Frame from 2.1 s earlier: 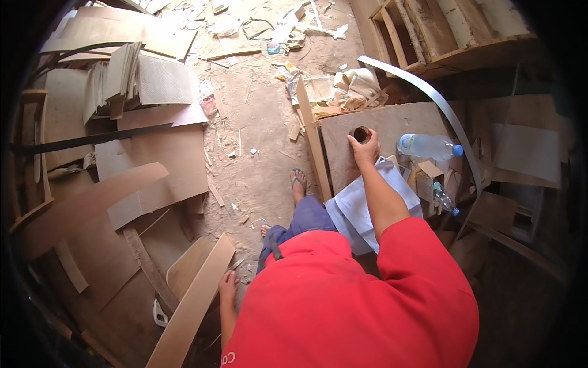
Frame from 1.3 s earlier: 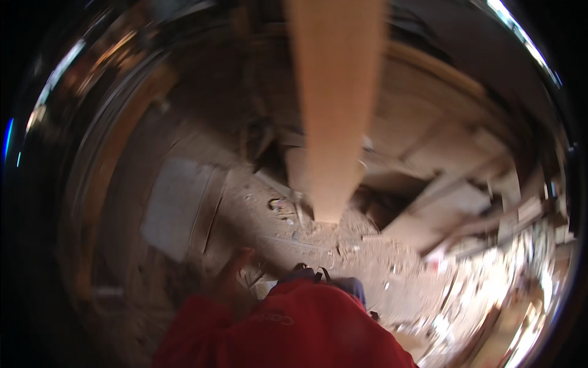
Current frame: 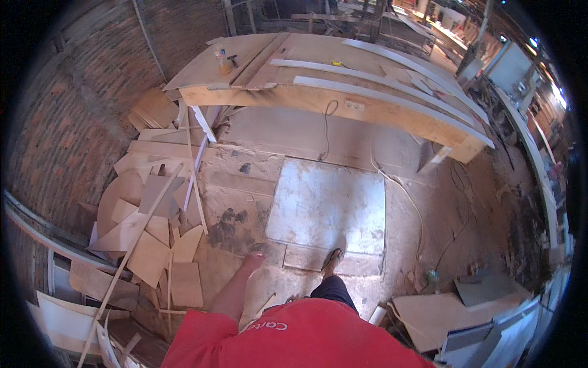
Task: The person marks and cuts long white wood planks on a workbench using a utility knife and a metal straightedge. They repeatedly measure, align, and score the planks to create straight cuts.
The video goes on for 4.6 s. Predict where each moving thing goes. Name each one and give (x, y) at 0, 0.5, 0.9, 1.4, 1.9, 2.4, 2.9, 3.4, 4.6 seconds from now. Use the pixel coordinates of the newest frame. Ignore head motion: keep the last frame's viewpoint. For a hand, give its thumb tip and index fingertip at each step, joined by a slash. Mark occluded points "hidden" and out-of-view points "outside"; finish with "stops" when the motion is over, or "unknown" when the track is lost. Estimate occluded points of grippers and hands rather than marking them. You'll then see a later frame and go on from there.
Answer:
metal try square: hidden (433, 92) (433, 92) (433, 92) (433, 92) (433, 92) (433, 92) (433, 92) (328, 61)
left hand: (266, 258)/(263, 258) (275, 248)/(272, 252) (283, 161)/(279, 161) (378, 114)/(376, 103) (385, 121)/(387, 108) (380, 120)/(387, 111) (383, 119)/(386, 115) (391, 123)/(391, 109) (346, 86)/(334, 83)
right hand: (349, 316)/(353, 317) (392, 208)/(395, 210) (365, 216)/(368, 221) (387, 219)/(385, 225) (423, 181)/(425, 184) (433, 144)/(433, 147) (442, 116)/(436, 112) (447, 116)/(440, 111) (340, 44)/(342, 49)

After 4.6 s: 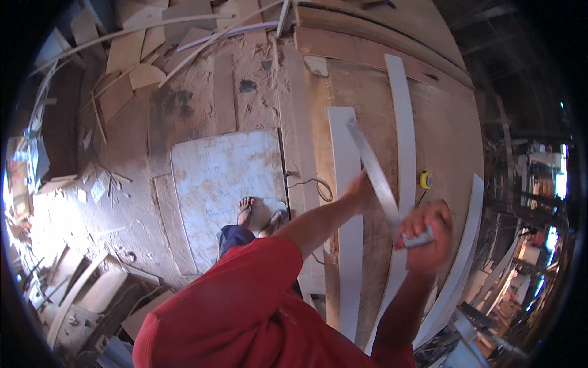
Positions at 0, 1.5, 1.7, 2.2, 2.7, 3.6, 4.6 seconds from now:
metal try square: (381, 187) (330, 121) (329, 119) (326, 133) (333, 143) (337, 144) (362, 203)
left hand: (380, 208)/(385, 183) (390, 199)/(389, 182) (391, 201)/(387, 173) (386, 206)/(388, 187) (385, 206)/(388, 186) (380, 208)/(385, 186) (342, 213)/(348, 188)
right hand: (439, 218)/(429, 222) (351, 103)/(351, 114) (351, 111)/(350, 122) (351, 121)/(352, 133) (356, 130)/(355, 143) (373, 127)/(370, 140) (387, 221)/(387, 196)

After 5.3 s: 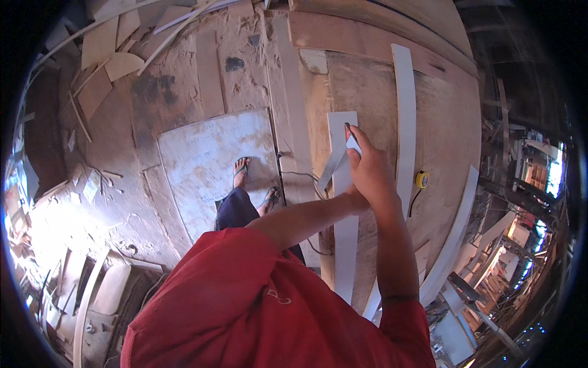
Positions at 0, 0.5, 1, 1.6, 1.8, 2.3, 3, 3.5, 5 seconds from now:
metal try square: (334, 160) (327, 154) (323, 146) (386, 115) (477, 185) (379, 295) (340, 226) hidden (333, 219)
left hand: (383, 203)/(386, 192) (383, 196)/(386, 184) (386, 198)/(390, 183) (371, 204)/(380, 185) (369, 202)/(381, 183) (346, 165)/(358, 136) (334, 172)/(359, 125) (339, 173)/(363, 128) (339, 166)/(360, 124)
right hand: (353, 153)/(354, 129) (342, 144)/(340, 123) (338, 132)/(337, 112) (430, 170)/(434, 152) (473, 295)/(488, 266) (408, 334)/(413, 328) (362, 234)/(349, 246) (361, 205)/(348, 217) (353, 241)/(345, 250)

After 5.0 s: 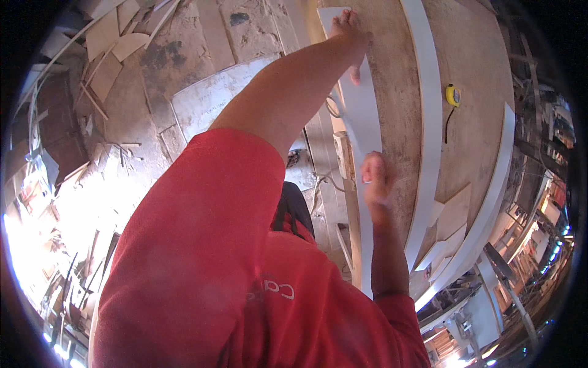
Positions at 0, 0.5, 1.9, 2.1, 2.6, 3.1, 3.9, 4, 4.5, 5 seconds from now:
metal try square: (347, 129) (354, 151) (349, 172) (351, 178) (352, 186) (357, 195) (350, 206) (357, 213) (353, 221) (358, 227)
left hand: (351, 78)/(367, 33) (349, 75)/(369, 32) (364, 139)/(387, 116) (393, 132)/(399, 98) (393, 120)/(398, 92) (392, 119)/(396, 91) (388, 116)/(394, 89) stops
right hand: (375, 155)/(368, 173) (381, 180)/(372, 191) (375, 194)/(369, 206) (376, 194)/(370, 208) (372, 192)/(367, 207) (374, 206)/(368, 219) (370, 228)/(368, 238) (376, 234)/(370, 243) (365, 238)/(365, 247) (371, 243)/(368, 252)

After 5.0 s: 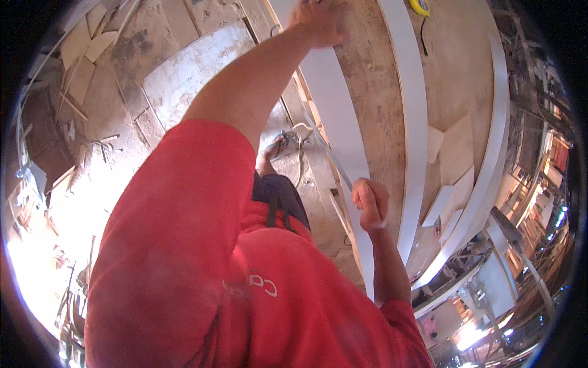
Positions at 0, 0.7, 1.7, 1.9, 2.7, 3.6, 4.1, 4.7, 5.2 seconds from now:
metal try square: (334, 161) (335, 207) (326, 239) (328, 259) (345, 190) (346, 194) (350, 196) (354, 208) (349, 220)
left hand: (344, 31)/(345, 3) (335, 29)/(338, 1) (312, 135)/(348, 124) (311, 126)/(347, 115) (361, 159)/(380, 108) (361, 155)/(381, 106) stops
right hand: (354, 180)/(354, 194) (344, 229)/(342, 239) (317, 249)/(315, 249) (334, 262)/(328, 262) (366, 202)/(354, 201) (370, 199)/(362, 205) (368, 210)/(360, 214) (372, 227)/(365, 229) (370, 237)/(363, 239)

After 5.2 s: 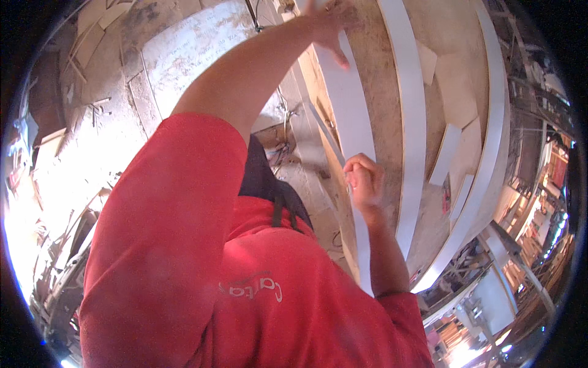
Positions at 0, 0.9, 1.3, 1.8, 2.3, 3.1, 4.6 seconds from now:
metal try square: (331, 143) (352, 189) (349, 202) (360, 217) (349, 216) (357, 226) (360, 268)
right hand: (362, 168)/(352, 176) (383, 207)/(371, 213) (367, 205)/(359, 210) (376, 222)/(367, 226) (372, 228)/(364, 233) (374, 250)/(368, 251) (374, 270)/(367, 271)

